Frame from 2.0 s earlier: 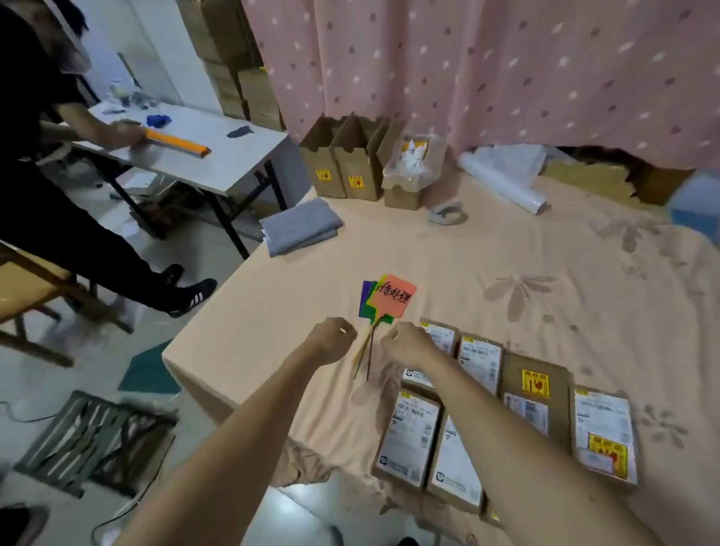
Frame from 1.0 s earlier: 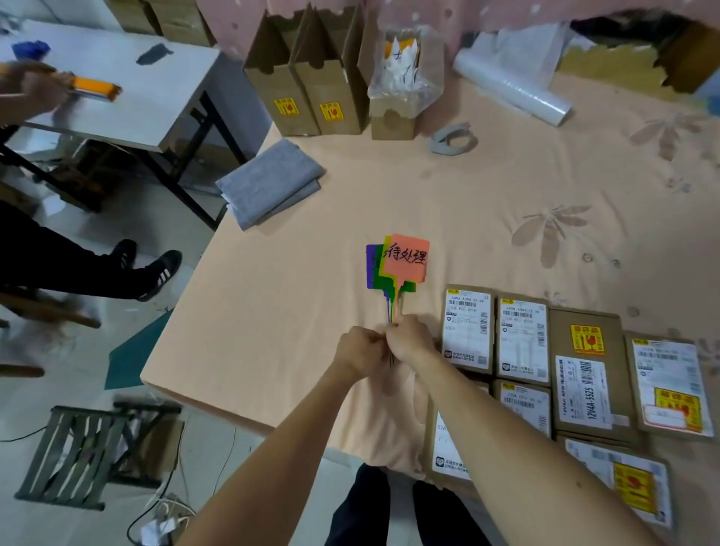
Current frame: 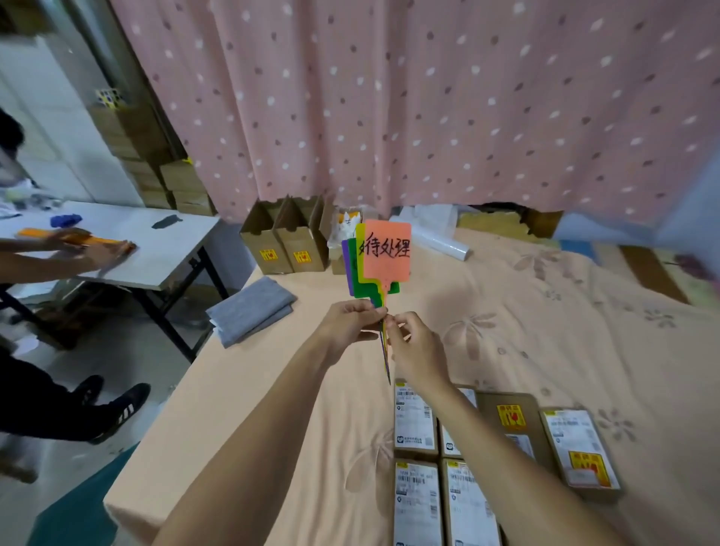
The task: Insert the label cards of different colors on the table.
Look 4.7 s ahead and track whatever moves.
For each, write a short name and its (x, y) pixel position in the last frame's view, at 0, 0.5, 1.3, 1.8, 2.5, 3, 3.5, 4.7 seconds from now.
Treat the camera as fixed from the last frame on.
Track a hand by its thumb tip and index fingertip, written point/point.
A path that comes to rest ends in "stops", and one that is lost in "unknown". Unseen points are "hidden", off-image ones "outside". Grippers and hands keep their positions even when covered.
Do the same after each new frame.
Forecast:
orange label card: (387, 251) (381, 270) (373, 305) (368, 317) stops
yellow label card: (361, 252) (358, 269) (322, 305) (329, 291) (405, 225) (436, 248) (449, 301) (445, 319)
green label card: (359, 276) (352, 286) (302, 319) (313, 305) (383, 241) (390, 255) (359, 283) (483, 225)
purple label card: (348, 268) (340, 283) (292, 317) (301, 304) (368, 238) (363, 256) (333, 288) (447, 222)
left hand: (386, 311)/(385, 315) (378, 323)/(375, 329) (327, 345)/(324, 348) (336, 330)/(335, 334) (406, 279)/(405, 282) (403, 291)/(403, 293) (373, 315)/(374, 319) (490, 275)/(486, 277)
right hand: (389, 320)/(389, 329) (385, 312)/(378, 317) (368, 329)/(364, 336) (369, 329)/(363, 335) (406, 268)/(404, 270) (437, 284)/(437, 285) (451, 330)/(449, 327) (487, 283)/(482, 289)

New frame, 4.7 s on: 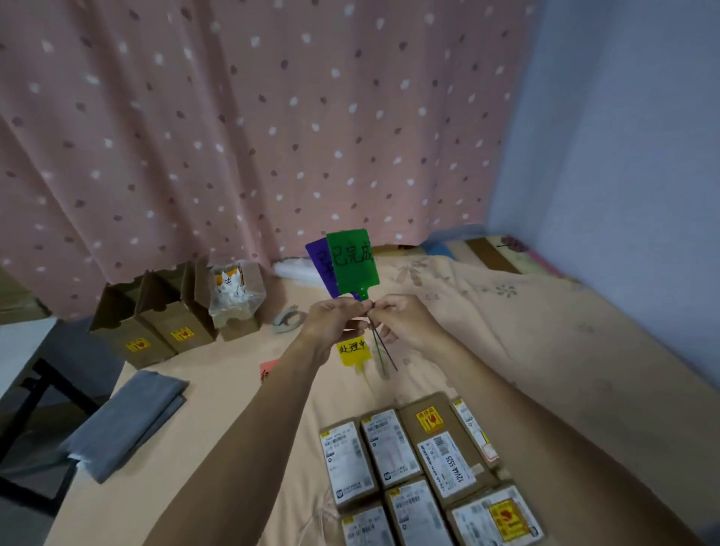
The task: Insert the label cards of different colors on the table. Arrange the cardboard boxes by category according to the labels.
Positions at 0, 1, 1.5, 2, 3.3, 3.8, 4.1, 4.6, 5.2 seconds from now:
green label card: (353, 261) (441, 288) (434, 337) (442, 330) stops
purple label card: (322, 265) (397, 278) (373, 318) (392, 301) (519, 318) (515, 318) stops
left hand: (371, 305)/(368, 308) (441, 301)/(440, 307) (411, 341)/(413, 344) (423, 328)/(429, 328) (568, 342)/(567, 346) (560, 323)/(558, 334) (505, 324)/(506, 329) (385, 416)/(391, 417) outside/(337, 538)
right hand: (371, 313)/(369, 319) (473, 314)/(471, 315) (459, 355)/(452, 359) (463, 335)/(456, 338) (558, 357)/(555, 359) (537, 336)/(537, 344) (506, 322)/(507, 328) (447, 385)/(445, 393) (405, 542)/(403, 529)

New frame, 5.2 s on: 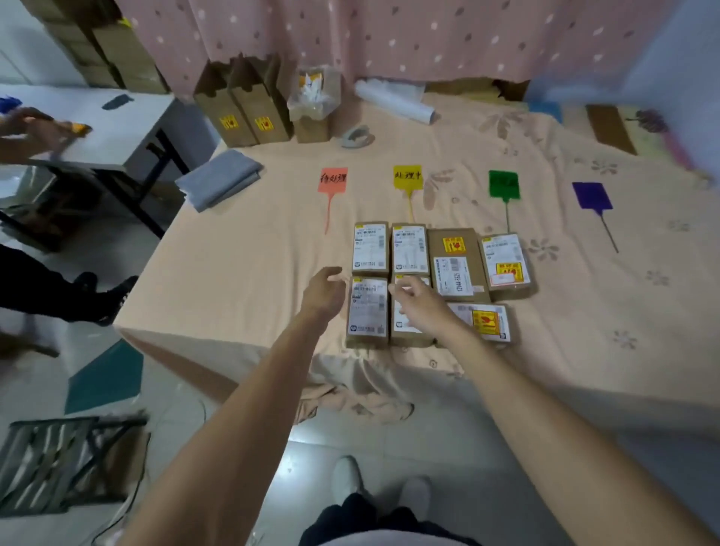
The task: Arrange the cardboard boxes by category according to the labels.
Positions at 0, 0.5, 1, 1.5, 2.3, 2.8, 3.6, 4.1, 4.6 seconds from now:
small cardboard box with shipping label and side fragile sticker: (368, 311) (370, 311) (368, 312) (372, 259) (397, 88) (399, 101) (421, 172) (465, 134) (450, 145)
left hand: (340, 286)/(343, 275) (352, 336)/(356, 330) (349, 330)/(355, 336) (348, 274)/(356, 281) (368, 122)/(370, 77) (358, 129)/(391, 110) (393, 228)/(406, 196) (458, 159)/(461, 147) (454, 165)/(455, 162)
right hand: (388, 281)/(393, 285) (383, 346)/(388, 323) (370, 351)/(365, 336) (386, 279)/(388, 281) (383, 152)/(435, 127) (356, 195)/(423, 142) (393, 231)/(439, 196) (452, 171)/(485, 145) (450, 170)/(462, 159)

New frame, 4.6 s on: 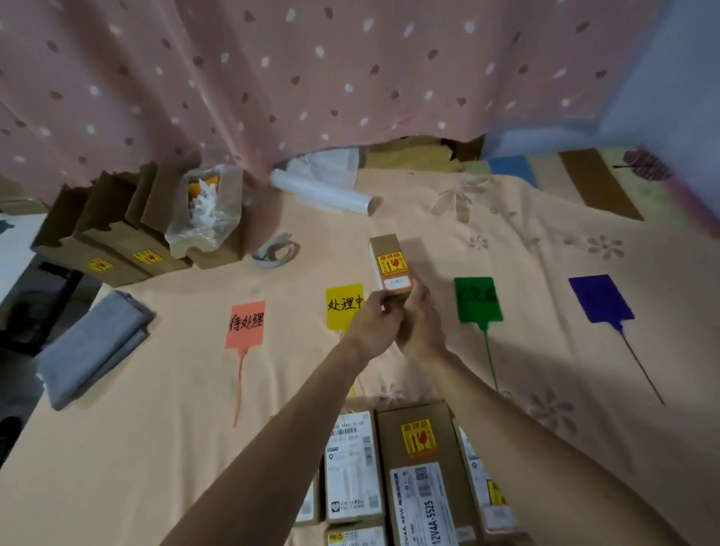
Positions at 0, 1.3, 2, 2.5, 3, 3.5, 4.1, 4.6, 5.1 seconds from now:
small cardboard box with white shipping label: (356, 536) (356, 536) outside outside outside outside hidden hidden hidden
left hand: (397, 311)/(400, 298) (249, 463)/(260, 443) outside outside outside unknown
right hand: (394, 310)/(410, 287) (318, 473)/(335, 439) outside outside outside unknown

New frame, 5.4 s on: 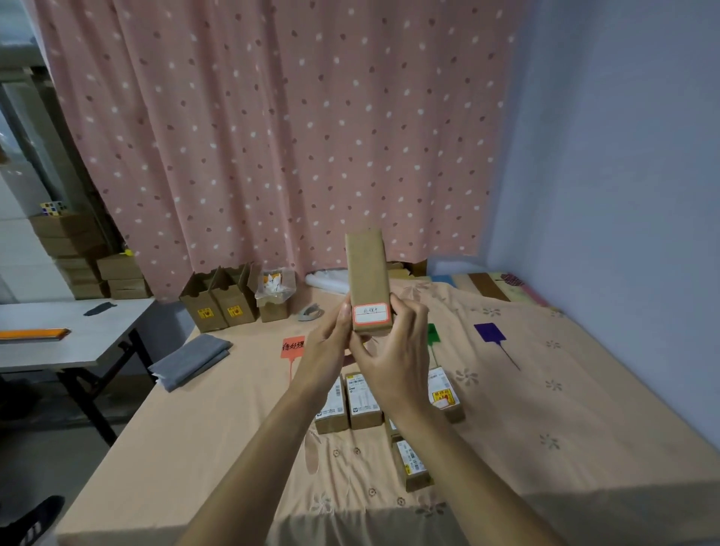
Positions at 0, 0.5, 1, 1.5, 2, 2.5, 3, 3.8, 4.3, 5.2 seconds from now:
small cardboard box with white shipping label: (369, 281) (341, 328) (368, 338) (386, 325) (385, 333) stops
cardboard box with two yellow fragile stickers: (411, 463) (411, 463) (411, 463) (411, 463) (411, 463) (411, 463) (411, 463) (411, 463) (431, 462) (415, 336)
left hand: (348, 304)/(369, 301) (322, 350)/(330, 335) (357, 355)/(363, 349) (382, 345)/(384, 337) (381, 354)/(382, 346) (372, 349)/(374, 344) (373, 357)/(379, 355) (393, 463)/(400, 465) (411, 465)/(409, 464) (404, 316)/(396, 320)
right hand: (354, 331)/(391, 296) (326, 369)/(356, 337) (364, 359)/(377, 344) (397, 338)/(395, 336) (394, 343)/(394, 340) (401, 339)/(405, 338) (416, 351)/(416, 349) (450, 448)/(456, 440) (461, 447)/(457, 459) (456, 349)/(450, 351)

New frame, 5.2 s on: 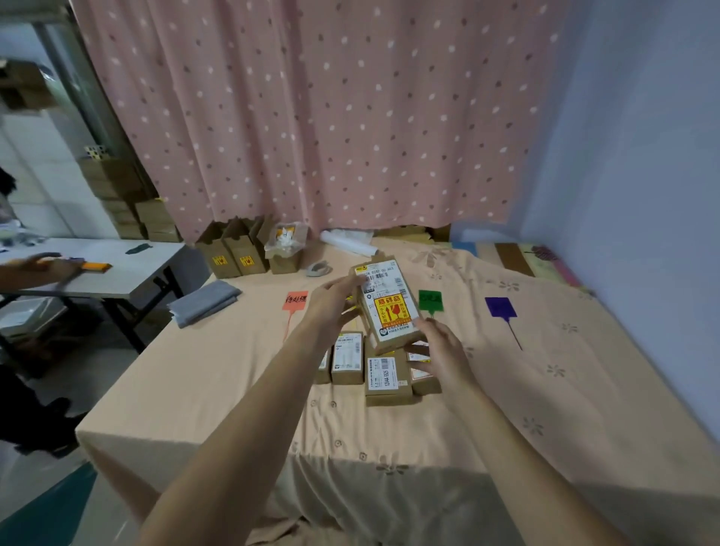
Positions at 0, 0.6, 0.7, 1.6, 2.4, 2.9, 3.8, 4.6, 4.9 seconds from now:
cardboard box with two yellow fragile stickers: (387, 303) (406, 285) (406, 285) (371, 306) (361, 300) (459, 283) (468, 291) (460, 288) (460, 288)
left hand: (366, 280)/(363, 284) (409, 315)/(397, 301) (417, 319)/(398, 297) (392, 336)/(372, 315) (373, 320)/(355, 310) (477, 297)/(458, 289) (483, 303)/(459, 304) (386, 324)/(385, 326) (388, 360)/(389, 362)
right hand: (415, 320)/(415, 322) (425, 310)/(414, 303) (427, 308)/(412, 303) (394, 321)/(387, 327) (373, 313)/(374, 311) (472, 285)/(464, 294) (477, 289)/(481, 299) (432, 322)/(435, 324) (434, 366)/(440, 367)

